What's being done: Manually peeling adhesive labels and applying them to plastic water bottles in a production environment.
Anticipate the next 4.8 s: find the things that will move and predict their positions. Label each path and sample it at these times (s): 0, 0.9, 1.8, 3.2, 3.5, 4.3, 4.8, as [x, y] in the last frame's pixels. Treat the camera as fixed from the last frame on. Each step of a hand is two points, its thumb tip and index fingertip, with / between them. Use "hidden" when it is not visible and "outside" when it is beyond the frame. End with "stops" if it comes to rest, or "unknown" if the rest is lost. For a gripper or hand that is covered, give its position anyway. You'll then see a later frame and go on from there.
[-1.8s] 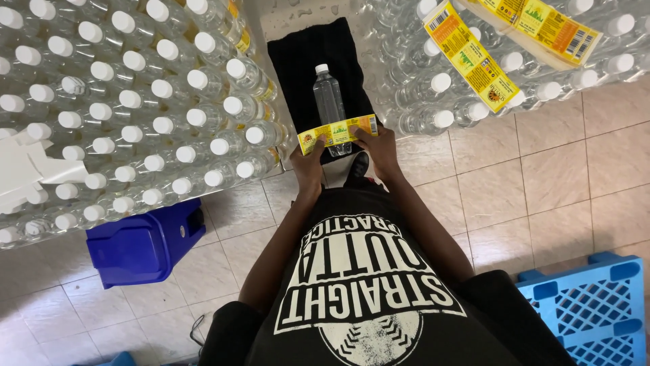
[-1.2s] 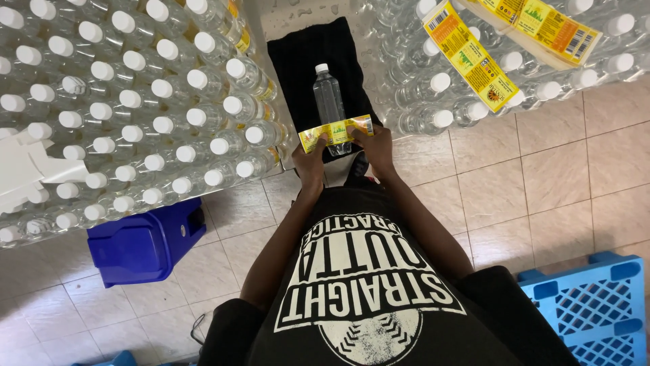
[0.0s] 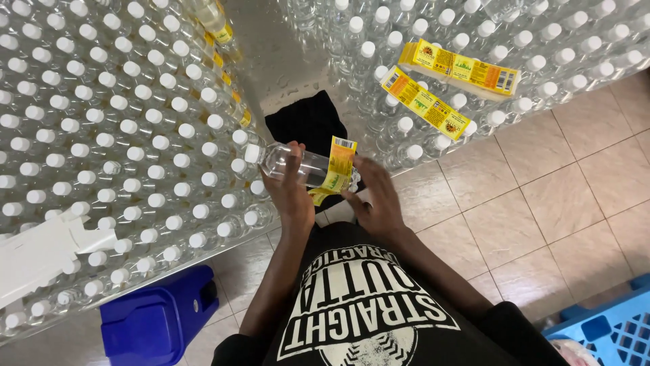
clear plastic bottle with white cap: [303, 167] [330, 176] [385, 166] [232, 46] [221, 41] [217, 32] [217, 32]
yellow adhesive label: [336, 177] [354, 198] [340, 159] [244, 66] [232, 62] [231, 52] [231, 52]
left hand: [296, 150]/[275, 145] [352, 177]/[325, 140] [353, 175]/[333, 151] [267, 244]/[239, 211] [248, 254]/[246, 235] unknown
right hand: [343, 192]/[355, 161] [354, 209]/[358, 169] [344, 194]/[382, 139] [219, 55]/[235, 23] [211, 53]/[221, 14] [280, 28]/outside [301, 122]/[319, 104]

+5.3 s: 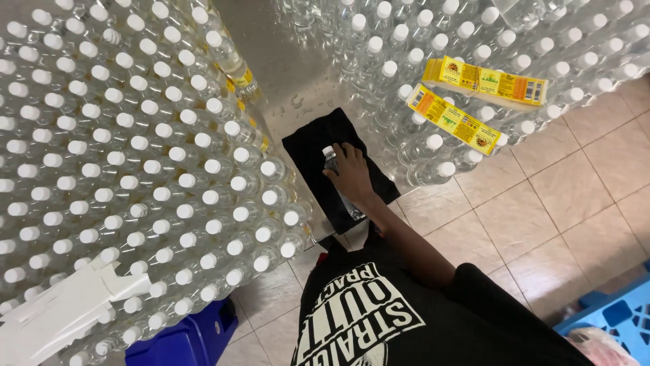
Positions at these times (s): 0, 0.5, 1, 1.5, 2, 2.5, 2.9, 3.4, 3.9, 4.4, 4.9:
yellow adhesive label: hidden hidden hidden [462, 120] [462, 120] [467, 119] [454, 147] [413, 184] [411, 203] [379, 194] [398, 188]
white label backing strip: hidden hidden hidden hidden hidden hidden [465, 151] [435, 196] [414, 198] [370, 192] [412, 218]
left hand: [255, 349]/[257, 330] [367, 200]/[361, 177] [439, 201]/[418, 147] [395, 204]/[393, 185] [405, 204]/[407, 190] [424, 198]/[425, 182] [403, 188]/[396, 167] [393, 189]/[385, 175] [395, 193]/[384, 181] [336, 181]/[322, 171] [380, 197]/[376, 184]
right hand: [324, 169]/[335, 145] [366, 290]/[343, 212] [475, 186]/[417, 173] [457, 138]/[456, 127] [497, 128]/[486, 123] [480, 130]/[470, 129] [470, 153]/[474, 147] [404, 194]/[416, 173] [401, 189]/[400, 179] [420, 209]/[413, 197] [427, 177]/[421, 174]

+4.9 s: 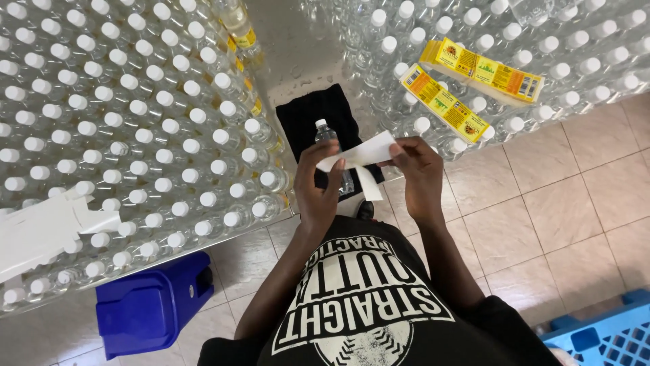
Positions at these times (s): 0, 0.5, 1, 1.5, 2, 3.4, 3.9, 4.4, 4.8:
yellow adhesive label: [362, 154] [375, 157] [334, 159] [331, 143] [323, 146] [341, 165] [340, 168] [339, 172] [339, 174]
white label backing strip: [361, 175] [342, 170] [285, 179] [72, 227] [9, 224] hidden hidden hidden hidden
left hand: [341, 159]/[338, 144] [346, 168]/[359, 150] [265, 171]/[289, 163] [45, 230]/[54, 215] unknown
right hand: [391, 148]/[388, 146] [347, 173]/[345, 165] [341, 171]/[337, 162] [369, 150]/[369, 138] [351, 160]/[349, 151] [360, 162]/[358, 164] [353, 167]/[356, 164] [356, 170]/[359, 169] [360, 171]/[359, 169]

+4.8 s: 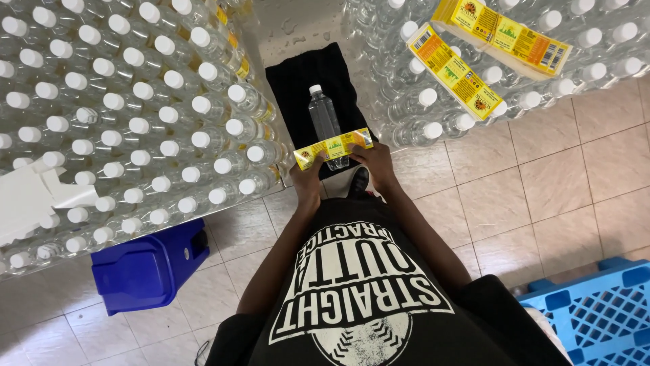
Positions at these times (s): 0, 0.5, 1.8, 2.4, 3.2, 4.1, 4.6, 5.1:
clear plastic bottle with white cap: [327, 126] [327, 126] [312, 145] [316, 150] [365, 157] [372, 207] [354, 119] outside
yellow adhesive label: [333, 147] [333, 148] [345, 159] [347, 167] [309, 156] [351, 154] [329, 110] [241, 18]
left hand: [326, 150]/[320, 156] [326, 149]/[320, 158] [304, 130]/[285, 105] [325, 136]/[297, 116] [396, 182]/[368, 123] [368, 171]/[361, 150] [350, 191]/[311, 130] [310, 220]/[298, 169]
right hand: [356, 145]/[355, 142] [346, 147]/[351, 142] [341, 181]/[363, 133] [335, 178]/[348, 132] [355, 172]/[381, 135] [356, 220]/[364, 189] [335, 140]/[359, 94] [224, 7]/outside

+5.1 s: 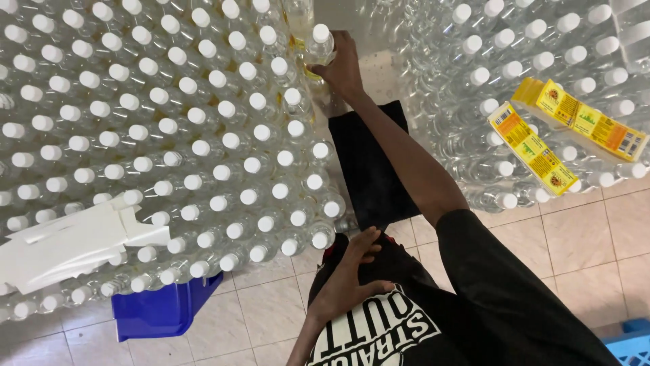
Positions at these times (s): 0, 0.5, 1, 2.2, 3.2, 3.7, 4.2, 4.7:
clear plastic bottle with white cap: [319, 56] [308, 48] stops
yellow adhesive label: hidden hidden hidden [552, 156] [562, 165] [517, 227] [508, 236] [515, 223]
white label backing strip: hidden hidden hidden hidden hidden [575, 258] [562, 263] [541, 239]
left hand: [393, 286]/[378, 230] [384, 283]/[383, 231] [373, 285]/[383, 250] [421, 308]/[429, 301] [454, 251]/[461, 235] [461, 197]/[453, 175] [467, 209]/[459, 195] [460, 208]/[449, 194]
right hand: [305, 66]/[324, 34] [325, 58]/[328, 19] unknown

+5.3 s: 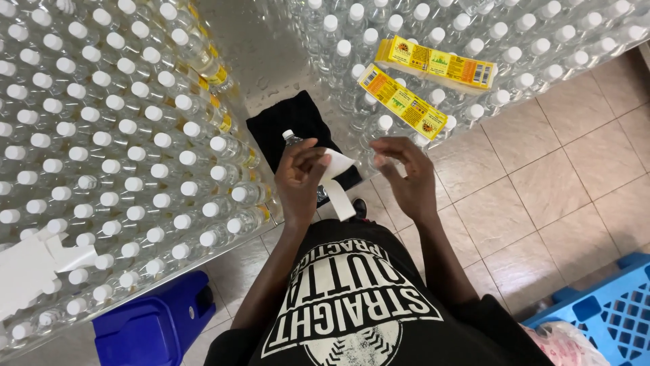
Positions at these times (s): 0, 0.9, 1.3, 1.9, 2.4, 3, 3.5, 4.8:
yellow adhesive label: [336, 173] [329, 175] [295, 175] [280, 171] [256, 198] [319, 173] [314, 181] [315, 182]
white label backing strip: [337, 191] [310, 179] [172, 210] outside outside hidden hidden hidden
left hand: [328, 156]/[312, 138] [315, 172]/[326, 161] [153, 206]/[169, 190] outside [260, 209]/[281, 183] [309, 179]/[308, 177] [304, 185]/[303, 190] [308, 186]/[307, 192]
right hand: [372, 157]/[372, 147] [325, 179]/[324, 170] [353, 163]/[354, 155] [327, 166]/[326, 155] [311, 219]/[298, 224] [351, 190]/[356, 168] [331, 176]/[333, 174] [328, 179]/[332, 175]

